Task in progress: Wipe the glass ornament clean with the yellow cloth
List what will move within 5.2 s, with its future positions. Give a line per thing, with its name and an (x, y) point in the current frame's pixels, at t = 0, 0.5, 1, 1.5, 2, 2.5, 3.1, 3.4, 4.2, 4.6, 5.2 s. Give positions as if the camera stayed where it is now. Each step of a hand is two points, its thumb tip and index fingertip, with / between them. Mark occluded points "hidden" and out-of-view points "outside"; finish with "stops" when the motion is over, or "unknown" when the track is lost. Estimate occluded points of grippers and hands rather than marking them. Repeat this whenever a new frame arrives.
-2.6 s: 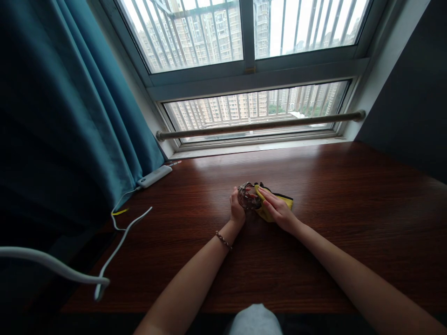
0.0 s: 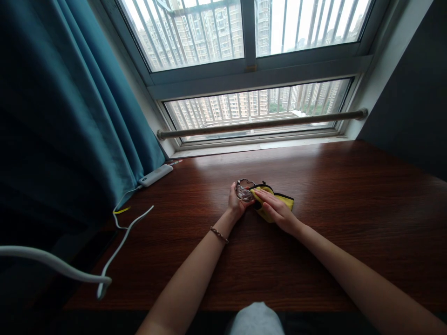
clear glass ornament: (244, 191) (249, 189) (242, 184) (230, 188) (228, 187) (228, 187) (228, 186) (228, 186) (229, 186) (230, 186) (240, 188)
yellow cloth with black trim: (272, 203) (272, 204) (270, 204) (274, 196) (273, 200) (270, 233) (269, 212) (271, 207) (271, 206) (278, 202) (434, 227)
left hand: (235, 183)/(249, 187) (250, 188)/(244, 182) (242, 184)/(236, 181) (220, 185)/(233, 183) (219, 185)/(233, 181) (219, 185)/(234, 181) (219, 185)/(234, 181) (220, 185)/(234, 180) (220, 185)/(235, 181) (221, 185)/(236, 180) (233, 184)/(248, 183)
right hand: (264, 205)/(255, 192) (265, 202)/(258, 189) (260, 211)/(258, 189) (280, 193)/(278, 193) (285, 200)/(272, 190) (280, 294)/(267, 270) (286, 205)/(280, 199) (287, 195)/(280, 189) (262, 209)/(264, 194) (263, 213)/(262, 197) (396, 219)/(388, 210)

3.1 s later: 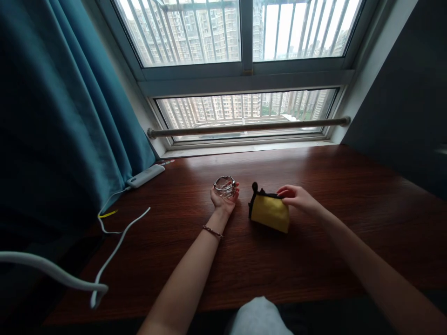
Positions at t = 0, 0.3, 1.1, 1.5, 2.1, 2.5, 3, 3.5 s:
clear glass ornament: (225, 187) (225, 187) (225, 187) (227, 187) (237, 189) (240, 189) (249, 185) (342, 176)
yellow cloth with black trim: (269, 210) (269, 206) (269, 205) (276, 201) (404, 220) stops
left hand: (216, 186)/(231, 182) (216, 186)/(231, 181) (217, 186)/(232, 182) (218, 186)/(232, 181) (230, 185)/(245, 184) (232, 185)/(246, 186) (241, 185)/(249, 181) (242, 184)/(250, 183)
right hand: (282, 204)/(276, 198) (282, 195)/(276, 190) (259, 208)/(260, 194) (260, 212)/(258, 197) (374, 215)/(368, 207) (316, 203)/(317, 189) (246, 195)/(253, 191) (333, 183)/(342, 183)

